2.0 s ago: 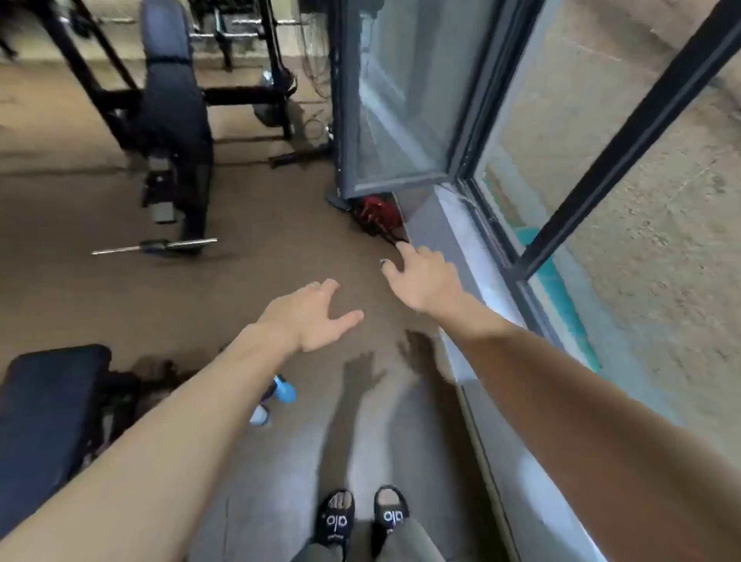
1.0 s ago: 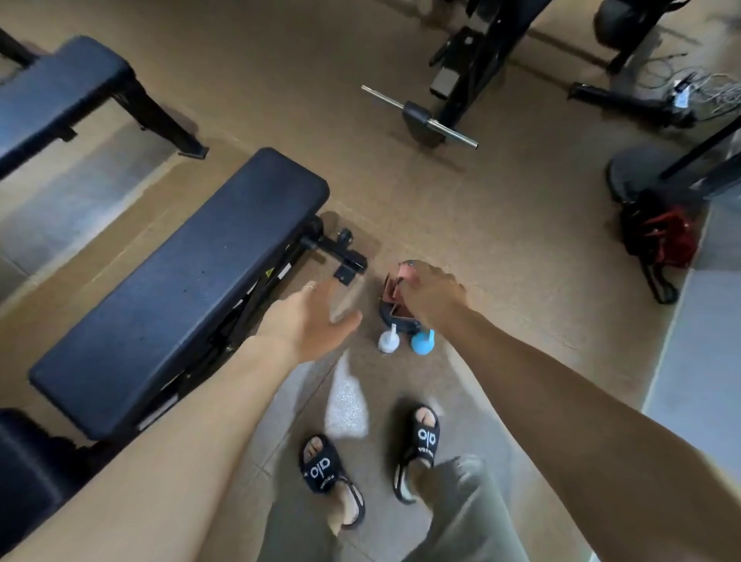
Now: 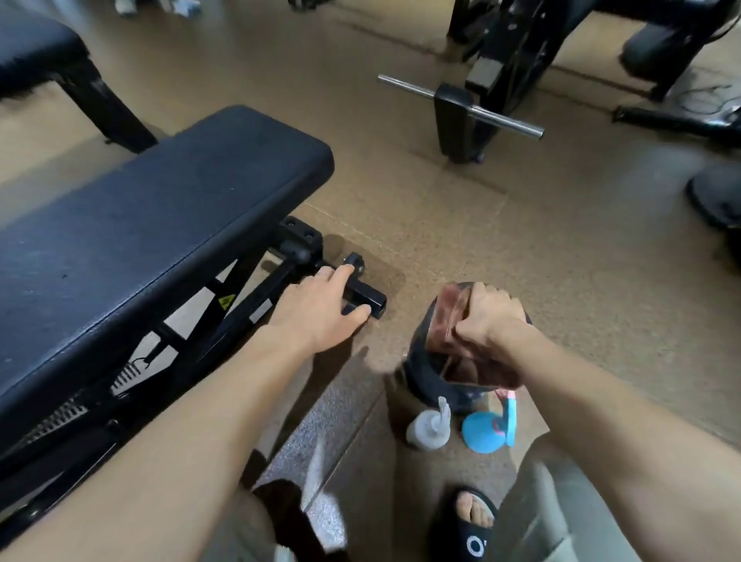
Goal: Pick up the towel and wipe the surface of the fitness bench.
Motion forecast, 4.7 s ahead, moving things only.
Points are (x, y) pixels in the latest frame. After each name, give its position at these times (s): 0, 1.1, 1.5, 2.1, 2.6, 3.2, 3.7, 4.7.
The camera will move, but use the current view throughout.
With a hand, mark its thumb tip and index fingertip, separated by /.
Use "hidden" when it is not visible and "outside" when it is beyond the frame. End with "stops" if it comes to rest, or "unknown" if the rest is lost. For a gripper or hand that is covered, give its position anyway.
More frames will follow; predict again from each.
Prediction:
brown towel: (465, 338) (182, 164) (178, 200) (188, 189) (187, 214) (189, 220) (206, 215) (150, 196)
left hand: (369, 301)/(351, 259) (164, 271)/(144, 244) (165, 274)/(141, 247) (171, 280)/(135, 252) (172, 282)/(135, 254) (169, 278)/(134, 255) (171, 282)/(136, 255) (176, 281)/(134, 248)
right hand: (462, 322)/(477, 300) (195, 161)/(182, 133) (175, 251)/(167, 225) (163, 194)/(156, 180) (172, 220)/(161, 208) (173, 226)/(169, 215) (175, 223)/(175, 209) (111, 210)/(108, 189)

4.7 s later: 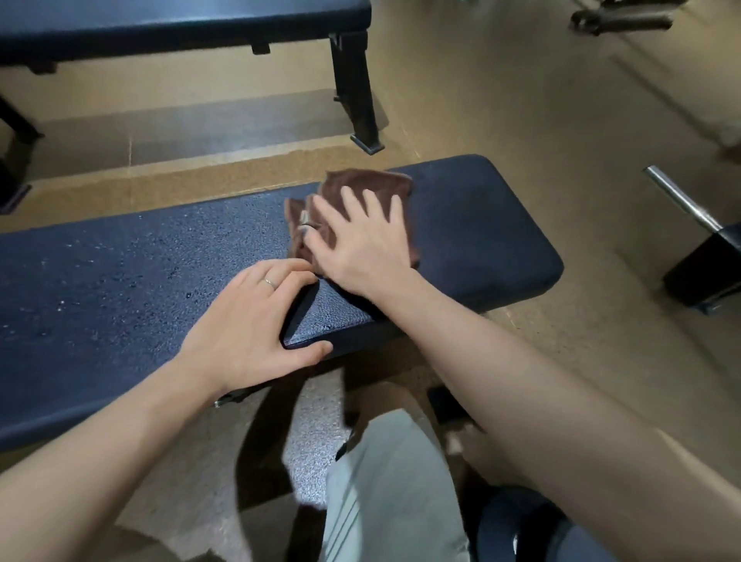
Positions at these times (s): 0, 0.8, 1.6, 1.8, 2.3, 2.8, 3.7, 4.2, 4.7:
brown towel: (350, 217) (346, 202) (442, 168) (449, 177) (422, 194) (500, 234) (446, 272) (363, 192) (471, 168)
left hand: (329, 347)/(312, 282) (327, 348)/(311, 285) (329, 348)/(313, 284) (329, 348)/(311, 285) (329, 347)/(311, 285) (330, 347)/(312, 285) (380, 303)/(355, 260) stops
right hand: (314, 231)/(322, 200) (347, 197)/(344, 179) (446, 153)/(452, 156) (433, 173)/(439, 164) (399, 198)/(404, 179) (492, 239)/(496, 220) (429, 287)/(437, 255) (345, 187)/(349, 178) (479, 154)/(487, 165)

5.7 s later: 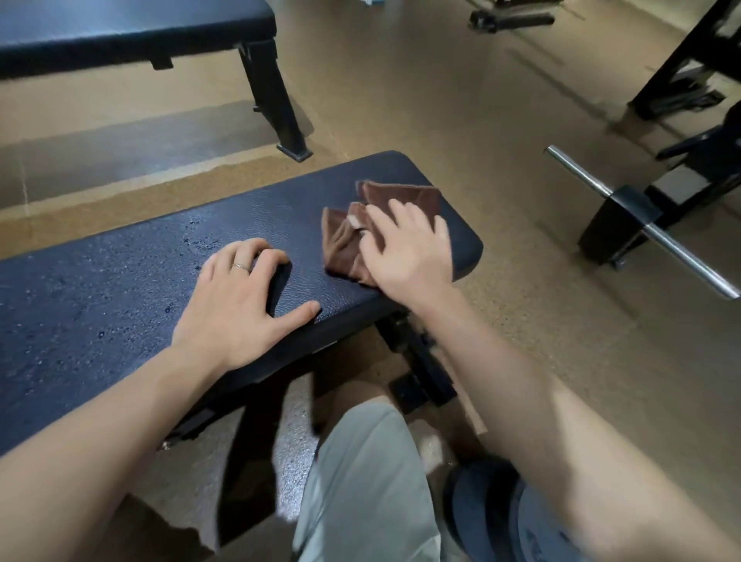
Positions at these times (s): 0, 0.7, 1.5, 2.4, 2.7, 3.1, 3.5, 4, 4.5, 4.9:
brown towel: (376, 228) (306, 295) (298, 265) (146, 252) (285, 197) (123, 244) (213, 219) (269, 207) (281, 274) (205, 319)
left hand: (314, 303)/(285, 268) (131, 338)/(115, 310) (119, 346)/(113, 312) (105, 347)/(96, 309) (104, 346)/(95, 308) (104, 346)/(96, 309) (109, 344)/(100, 312) (107, 345)/(98, 318) (94, 347)/(96, 313) (86, 345)/(94, 313)
right hand: (371, 233)/(376, 211) (291, 313)/(299, 280) (270, 274)/(282, 244) (119, 247)/(120, 233) (283, 177)/(299, 180) (91, 239)/(114, 235) (188, 210)/(210, 208) (259, 205)/(272, 190) (275, 283)/(286, 254) (204, 331)/(215, 301)

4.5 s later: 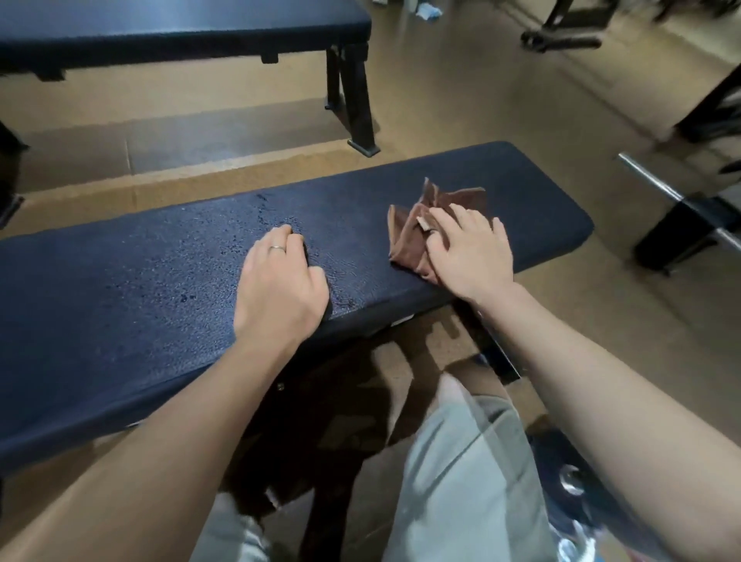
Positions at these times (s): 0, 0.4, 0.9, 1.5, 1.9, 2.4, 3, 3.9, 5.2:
brown towel: (434, 229) (382, 257) (337, 274) (325, 274) (346, 263) (268, 215) (321, 199) (260, 225) (344, 272)
left hand: (307, 268)/(292, 246) (299, 266)/(293, 245) (222, 281)/(212, 279) (224, 287)/(221, 282) (225, 288)/(220, 281) (226, 286)/(221, 278) (226, 287)/(222, 280) (219, 288)/(216, 284) (64, 332)/(74, 309)
right hand: (436, 234)/(433, 215) (388, 265)/(385, 245) (323, 290)/(326, 263) (312, 292)/(309, 263) (325, 282)/(321, 248) (254, 201)/(256, 194) (303, 186)/(312, 184) (257, 227)/(251, 209) (325, 276)/(330, 250)

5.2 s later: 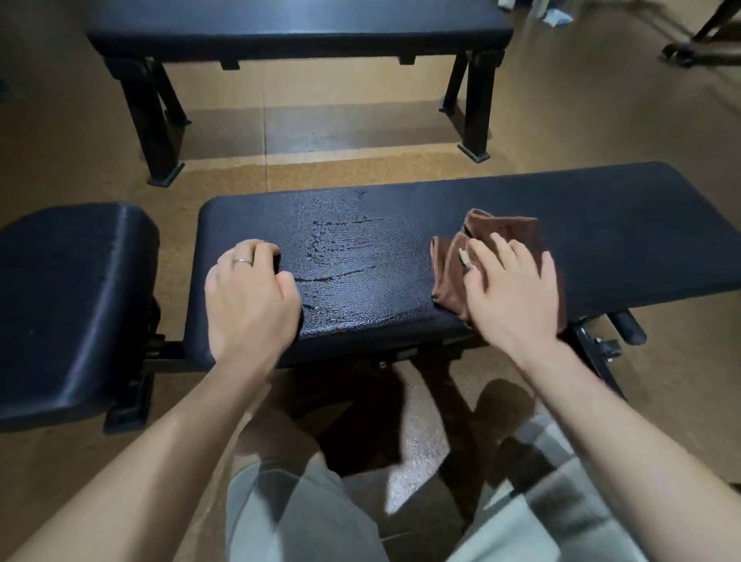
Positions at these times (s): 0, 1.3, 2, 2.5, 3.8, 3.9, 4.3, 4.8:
brown towel: (492, 269) (411, 278) (452, 196) (401, 198) (418, 265) (466, 253) (300, 240) (348, 204)
left hand: (276, 276)/(273, 260) (271, 279)/(271, 259) (267, 281)/(265, 259) (267, 282)/(266, 259) (267, 285)/(265, 260) (268, 283)/(265, 261) (236, 277)/(221, 257) (225, 270)/(218, 255)
right hand: (478, 270)/(478, 247) (386, 288)/(383, 260) (441, 178)/(445, 184) (403, 177)/(408, 182) (420, 272)/(411, 248) (460, 259)/(454, 236) (282, 252)/(272, 233) (347, 186)/(350, 188)

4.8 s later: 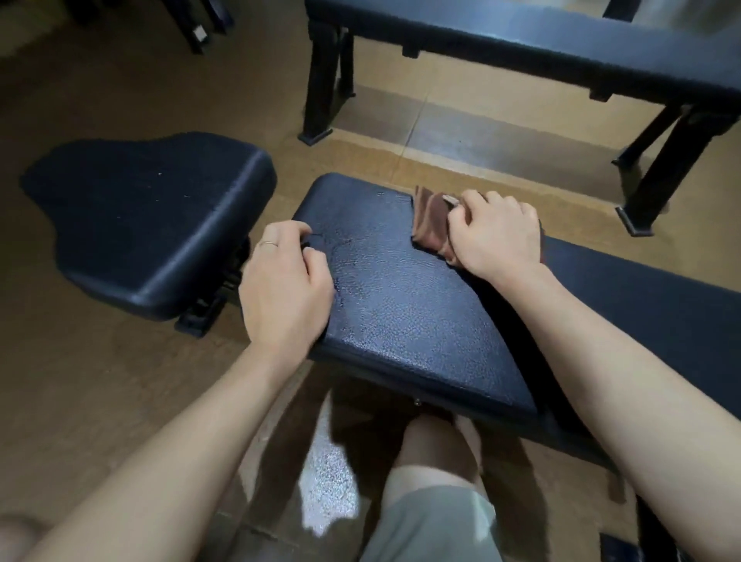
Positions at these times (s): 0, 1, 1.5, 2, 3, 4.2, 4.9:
brown towel: (457, 229) (349, 219) (321, 234) (303, 260) (327, 221) (443, 231) (291, 277)
left hand: (305, 248)/(307, 230) (274, 281)/(285, 269) (200, 255)/(217, 256) (195, 251)/(214, 256) stops
right hand: (464, 211)/(468, 213) (321, 208)/(338, 189) (281, 224)/(306, 206) (245, 288)/(273, 269) (292, 215)/(325, 201) (443, 214)/(457, 212) (244, 287)/(293, 258)

